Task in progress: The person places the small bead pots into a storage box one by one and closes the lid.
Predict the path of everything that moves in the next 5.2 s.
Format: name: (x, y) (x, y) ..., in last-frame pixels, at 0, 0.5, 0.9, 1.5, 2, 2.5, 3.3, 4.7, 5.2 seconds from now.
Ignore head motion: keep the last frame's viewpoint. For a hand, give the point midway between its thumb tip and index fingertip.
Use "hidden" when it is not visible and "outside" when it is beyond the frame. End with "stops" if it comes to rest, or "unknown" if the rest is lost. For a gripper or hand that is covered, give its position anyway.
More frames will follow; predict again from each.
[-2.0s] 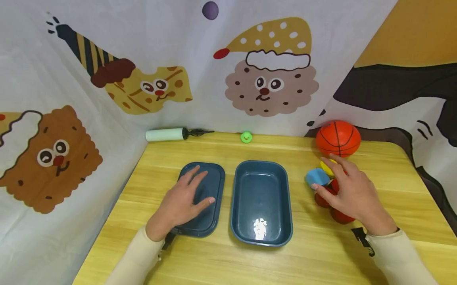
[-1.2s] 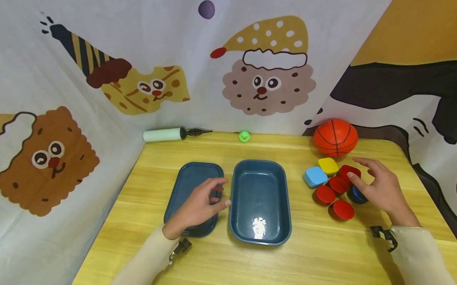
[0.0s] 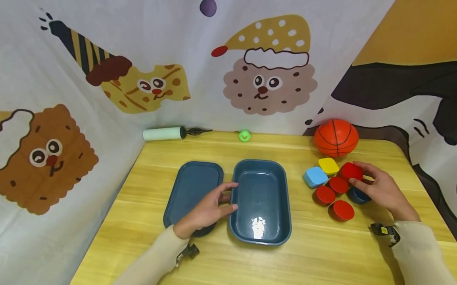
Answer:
red square bead pot: (351, 173) (350, 167) (326, 167) (289, 178) (269, 194) (253, 210) (245, 222) stops
right hand: (354, 170) (354, 165) (330, 167) (291, 177) (269, 195) (251, 212) (245, 225) (290, 182) (332, 172)

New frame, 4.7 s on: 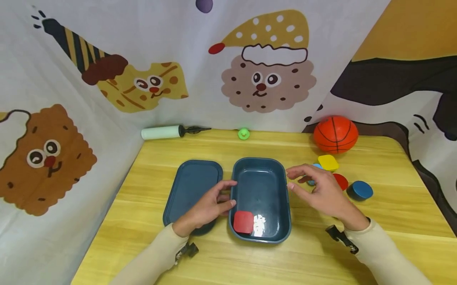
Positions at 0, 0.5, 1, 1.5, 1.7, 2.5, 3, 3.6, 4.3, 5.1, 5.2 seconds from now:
blue round bead pot: (360, 191) (360, 191) (360, 191) (360, 191) (360, 191) (361, 183) (334, 177) (293, 181) (270, 203) (263, 226) (263, 225)
right hand: (290, 180) (332, 170) (355, 174) (357, 183) (357, 186) (359, 177) (333, 173) (290, 180) (267, 204) (260, 230) (260, 229)

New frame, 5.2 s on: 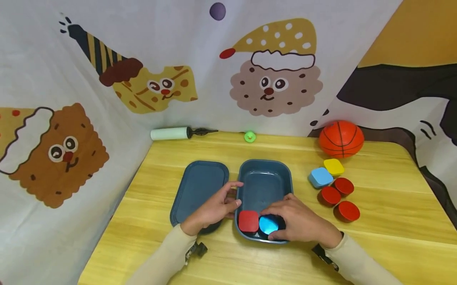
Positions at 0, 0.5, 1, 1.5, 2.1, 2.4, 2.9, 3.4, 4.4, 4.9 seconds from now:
red round bead pot: (343, 187) (343, 187) (343, 187) (343, 187) (343, 187) (343, 187) (343, 187) (343, 186) (334, 175) (306, 175)
right hand: (266, 229) (266, 216) (282, 198) (312, 184) (343, 174) (347, 173) (346, 182) (344, 186) (336, 174) (307, 175)

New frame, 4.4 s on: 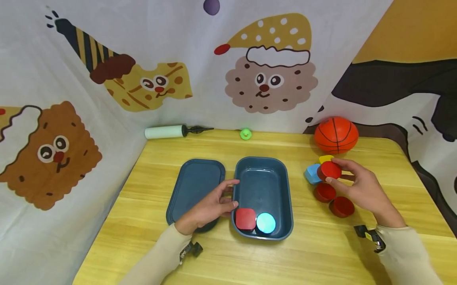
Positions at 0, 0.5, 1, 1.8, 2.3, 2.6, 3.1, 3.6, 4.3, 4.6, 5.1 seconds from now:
red round bead pot: (329, 171) (302, 171) (271, 180) (248, 195) (246, 199) stops
right hand: (332, 170) (303, 171) (271, 181) (247, 197) (244, 201) (245, 198) (259, 188) (289, 176) (339, 161) (338, 162) (334, 168)

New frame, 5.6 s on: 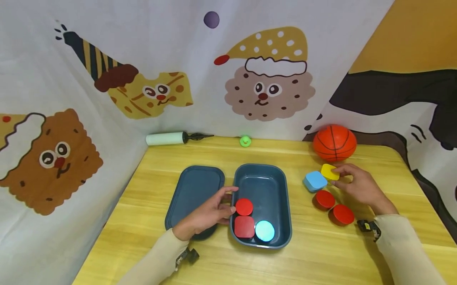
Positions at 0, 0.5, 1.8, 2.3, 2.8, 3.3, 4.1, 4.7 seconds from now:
yellow square bead pot: (329, 173) (334, 176) (298, 176) (275, 189) (266, 205) (262, 211) stops
right hand: (334, 178) (339, 179) (302, 180) (278, 192) (267, 205) (263, 214) (266, 203) (286, 189)

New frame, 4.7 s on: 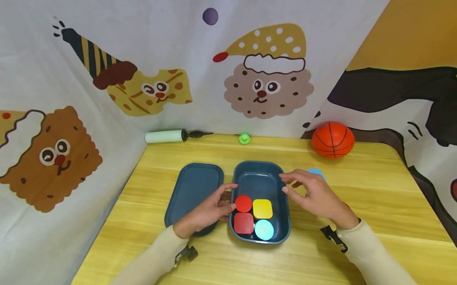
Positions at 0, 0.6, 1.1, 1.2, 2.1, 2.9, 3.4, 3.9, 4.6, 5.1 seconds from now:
red round bead pot: (339, 210) (339, 210) (339, 210) (339, 210) (343, 206) (319, 183) (285, 177) (255, 180) (245, 186) (245, 185)
right hand: (284, 185) (322, 182) (339, 195) (340, 197) (343, 207) (317, 183) (282, 179) (251, 181) (243, 187) (245, 183)

